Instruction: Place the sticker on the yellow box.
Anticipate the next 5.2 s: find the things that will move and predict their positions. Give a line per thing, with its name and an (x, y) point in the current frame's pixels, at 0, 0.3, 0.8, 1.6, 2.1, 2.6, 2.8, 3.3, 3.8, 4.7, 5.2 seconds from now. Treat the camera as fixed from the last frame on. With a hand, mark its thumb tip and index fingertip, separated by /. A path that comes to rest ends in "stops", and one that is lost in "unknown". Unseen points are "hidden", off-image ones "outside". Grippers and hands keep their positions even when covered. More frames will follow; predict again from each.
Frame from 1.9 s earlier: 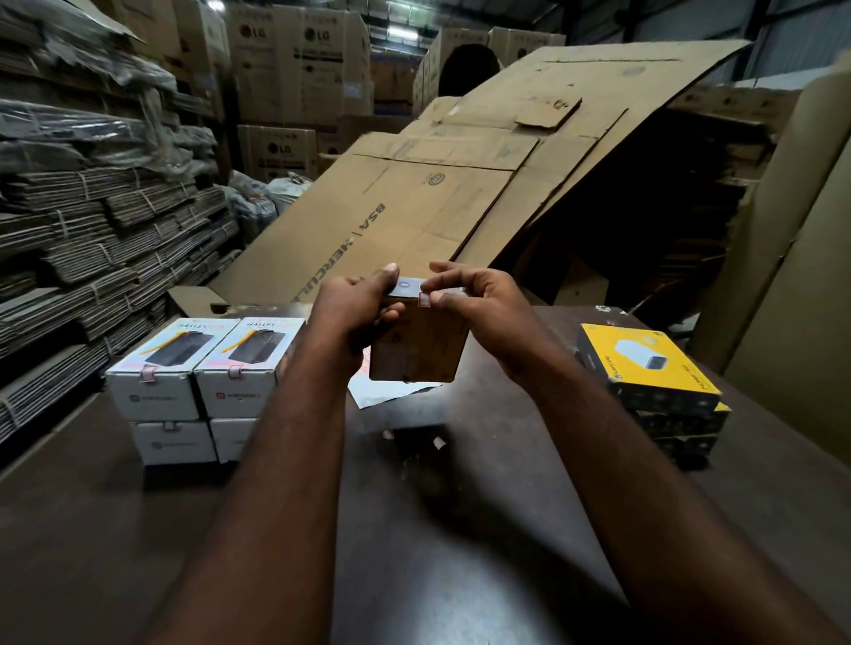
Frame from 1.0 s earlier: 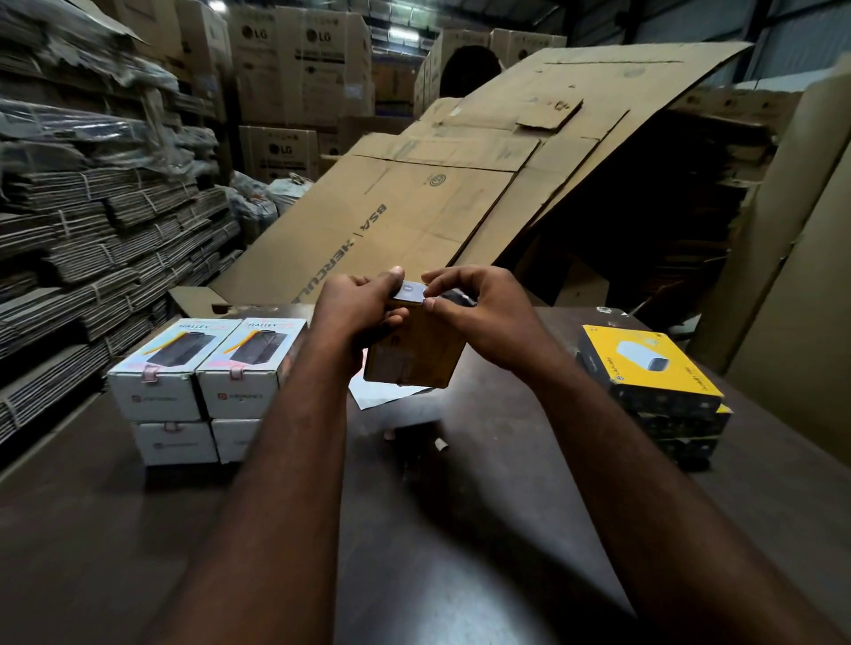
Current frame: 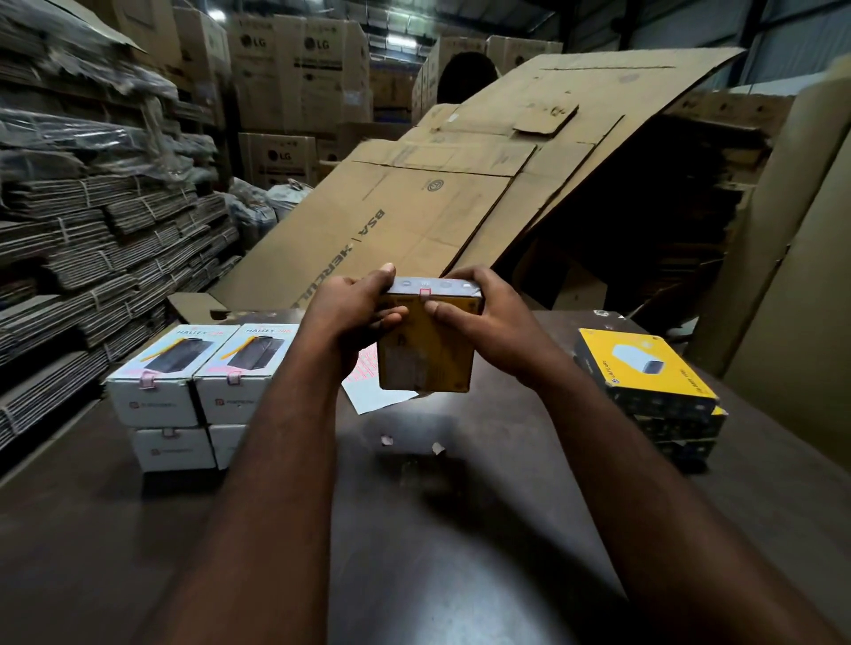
yellow charger box: (427, 338) (430, 325) (442, 313) (431, 291) (433, 316) (452, 328) (448, 332) (402, 328) (425, 318) (429, 333) (433, 336)
small pink sticker: (425, 291) (434, 264) hidden hidden hidden hidden hidden hidden hidden hidden hidden
small pink sticker: hidden hidden hidden hidden hidden (439, 398) (432, 393) (405, 339) hidden hidden hidden
left hand: (396, 262)/(396, 287) (436, 259)/(419, 271) (438, 280)/(419, 243) (422, 274)/(412, 252) (415, 262)/(416, 249) (431, 293)/(431, 274) (425, 315)/(423, 315) (377, 306)/(379, 318) (408, 293)/(414, 306) (410, 300)/(405, 313) (407, 305)/(400, 314)
right hand: (428, 301)/(444, 277) (442, 273)/(446, 262) (448, 270)/(452, 270) (456, 234)/(456, 259) (425, 274)/(449, 253) (458, 259)/(480, 240) (469, 265)/(487, 263) (401, 351)/(408, 323) (433, 310)/(434, 300) (434, 312)/(436, 313) (448, 292)/(450, 296)

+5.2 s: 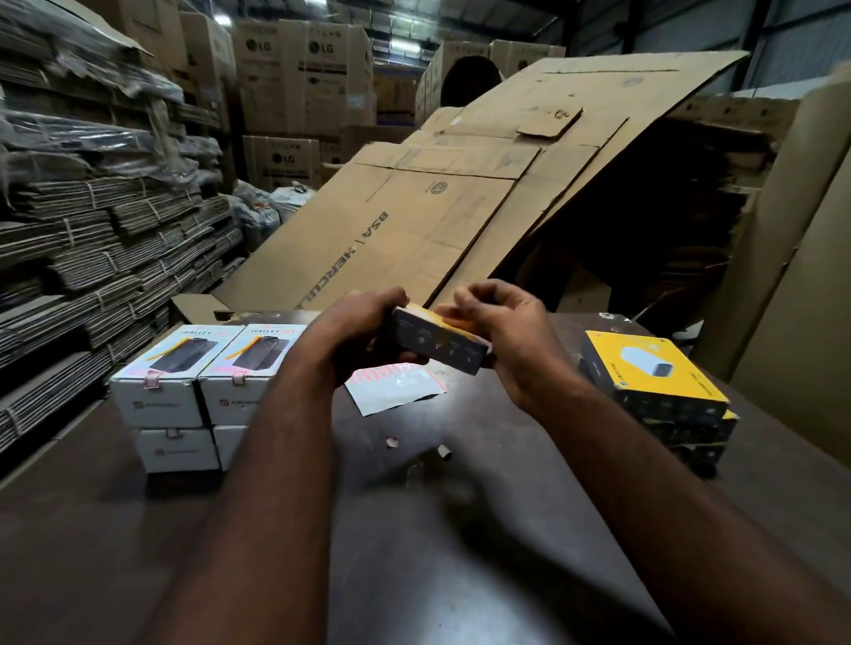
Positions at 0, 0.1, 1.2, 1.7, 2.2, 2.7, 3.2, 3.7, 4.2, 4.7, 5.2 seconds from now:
yellow charger box: (440, 336) (428, 335) (422, 323) (428, 322) (424, 321) (427, 313) (438, 295) (450, 307) (449, 292) (428, 284) (422, 270)
small pink sticker: hidden (444, 317) (437, 305) (438, 309) (440, 303) (443, 297) hidden hidden hidden hidden hidden
left hand: (413, 306)/(407, 314) (404, 309)/(399, 316) (397, 297)/(400, 308) (406, 295)/(414, 311) (404, 296)/(412, 309) (410, 291)/(418, 303) (408, 286)/(415, 285) (420, 301)/(428, 295) (453, 289)/(433, 282) (416, 321)/(415, 294) (427, 281)/(392, 250)
right hand: (455, 292)/(457, 296) (471, 273)/(470, 281) (440, 297)/(438, 301) (442, 299)/(435, 305) (435, 309)/(434, 306) (435, 309)/(440, 298) (433, 309)/(469, 272) (436, 310)/(459, 308) (473, 254)/(449, 282) (417, 290)/(446, 285) (411, 315)/(454, 239)

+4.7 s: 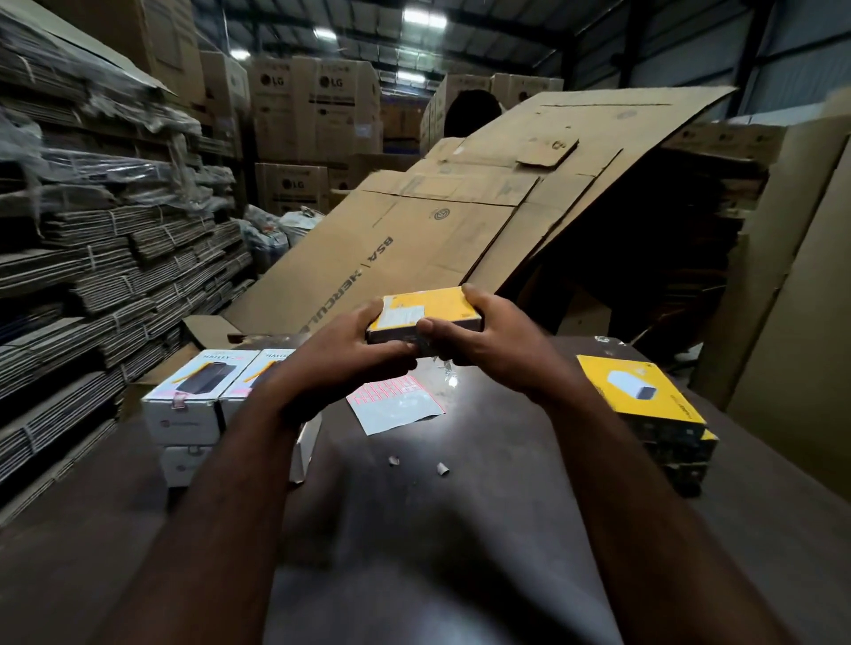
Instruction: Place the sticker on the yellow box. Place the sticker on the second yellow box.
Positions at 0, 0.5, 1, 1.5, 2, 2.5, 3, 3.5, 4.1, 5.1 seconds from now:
yellow charger box: (425, 317) (422, 304) (414, 321) (432, 357) (380, 324) (216, 465) (190, 532) (199, 535) (157, 543) (157, 543)
yellow charger box: (640, 395) (640, 395) (640, 395) (640, 395) (640, 395) (640, 395) (640, 395) (640, 395) (680, 402) (512, 360)
left hand: (415, 349)/(415, 324) (425, 314)/(395, 284) (396, 336)/(355, 295) (434, 389)/(422, 331) (358, 325)/(335, 299) (166, 461)/(145, 431) (143, 525)/(131, 544) (177, 495)/(168, 479) (568, 428)/(557, 414) (472, 350)/(472, 349)
right hand: (416, 322)/(443, 316) (411, 344)/(451, 274) (442, 330)/(452, 311) (433, 344)/(435, 354) (411, 314)/(394, 330) (235, 468)/(258, 457) (198, 549)/(225, 534) (245, 530)/(271, 501) (574, 377)/(578, 370) (520, 399)/(541, 349)

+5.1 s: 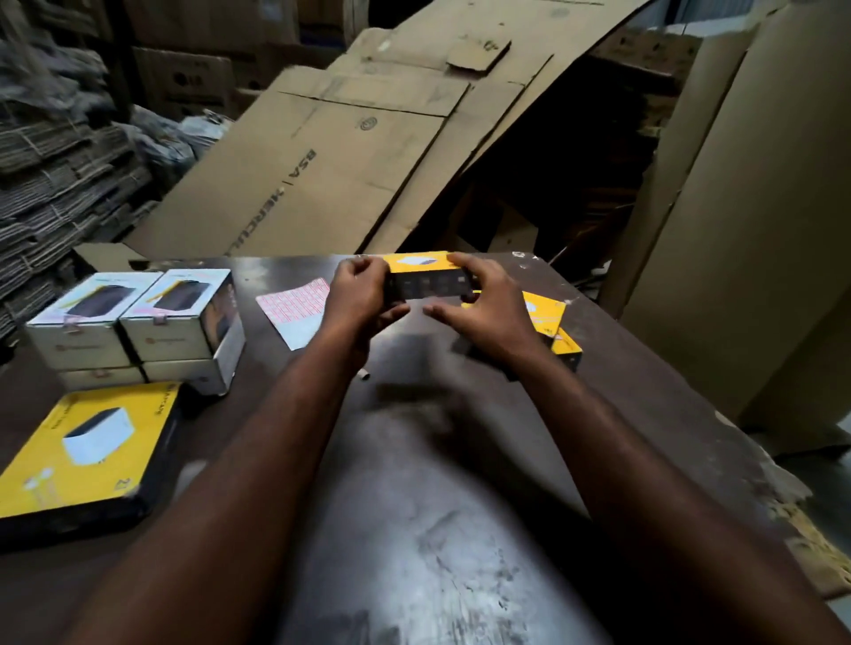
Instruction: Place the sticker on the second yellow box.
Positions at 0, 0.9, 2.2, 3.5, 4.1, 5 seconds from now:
yellow charger box: (425, 273) (336, 286) (334, 317) (323, 329) (327, 337) (325, 325)
small pink sticker: hidden hidden (346, 248) (336, 256) (342, 267) (341, 255)
left hand: (383, 263)/(384, 263) (322, 257)/(307, 234) (326, 239)/(326, 235) (324, 254)/(326, 255) (337, 266)/(337, 265) (325, 248)/(327, 246)
right hand: (428, 306)/(448, 261) (350, 261)/(344, 242) (353, 238)/(351, 238) (347, 267)/(343, 263) (354, 273)/(349, 268) (334, 267)/(340, 216)

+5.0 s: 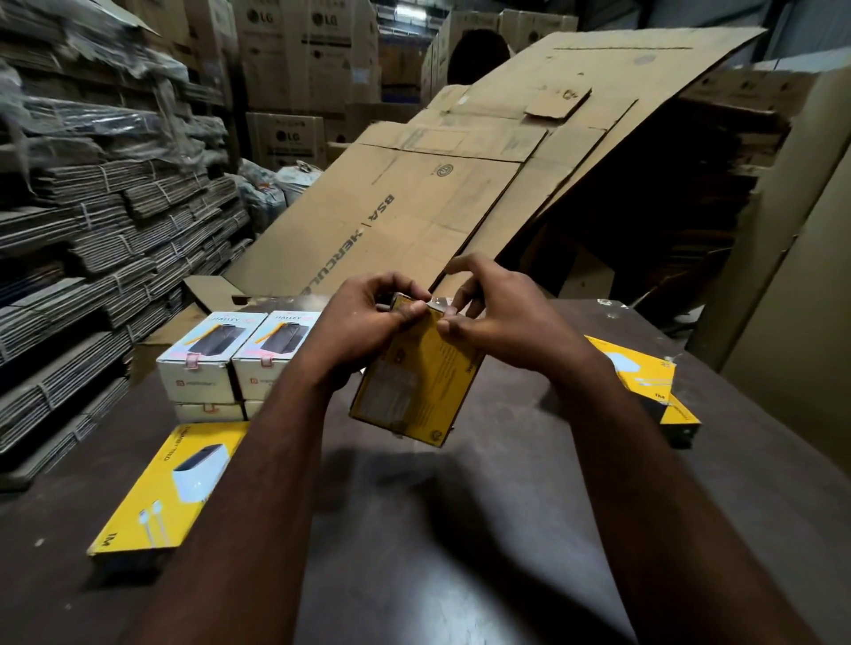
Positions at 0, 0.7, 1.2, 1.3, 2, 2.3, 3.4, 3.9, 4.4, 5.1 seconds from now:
yellow charger box: (418, 376) (422, 358) (434, 339) (439, 337) (438, 330) (433, 321) (425, 345) (398, 327) (398, 318) (427, 300)
small pink sticker: (441, 307) hidden hidden hidden hidden hidden (433, 291) (382, 264) hidden hidden
small pink sticker: hidden hidden hidden hidden hidden hidden hidden (417, 387) (399, 322) (433, 276)
left hand: (427, 300)/(430, 299) (428, 283)/(410, 267) (430, 297)/(420, 249) (434, 300)/(422, 247) (435, 272)/(415, 240) (433, 272)/(409, 246) (421, 319)/(408, 247) (357, 281)/(334, 260) (354, 308)/(346, 269) (408, 320)/(412, 274)
right hand: (434, 319)/(441, 267) (434, 304)/(438, 273) (437, 279)/(453, 261) (440, 279)/(457, 260) (459, 265)/(463, 259) (466, 254)/(466, 251) (432, 301)/(444, 244) (419, 332)/(417, 260) (416, 343)/(405, 289) (431, 305)/(445, 282)

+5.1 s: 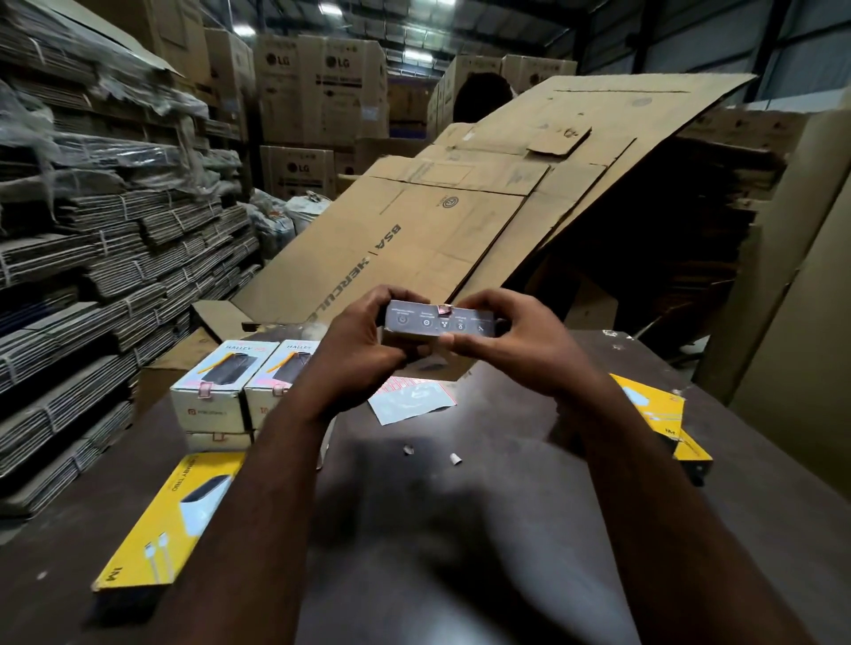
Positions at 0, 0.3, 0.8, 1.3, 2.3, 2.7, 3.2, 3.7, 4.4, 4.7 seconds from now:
yellow charger box: (437, 332) (441, 345) (443, 345) (440, 350) (438, 346) (438, 347) (439, 356) (445, 369) (409, 352) (407, 346)
left hand: (419, 352)/(423, 307) (427, 359)/(434, 316) (426, 364)/(432, 319) (421, 360)/(427, 319) (424, 355)/(427, 315) (427, 354)/(431, 313) (428, 362)/(436, 322) (422, 384)/(427, 345) (397, 362)/(387, 325) (395, 360)/(387, 320)
right hand: (442, 337)/(455, 315) (453, 313)/(453, 313) (462, 306)/(455, 319) (459, 300)/(451, 317) (446, 311)/(454, 297) (454, 304)/(456, 299) (457, 322)/(458, 317) (489, 305)/(479, 318) (493, 447)/(498, 446) (500, 458)/(509, 456)

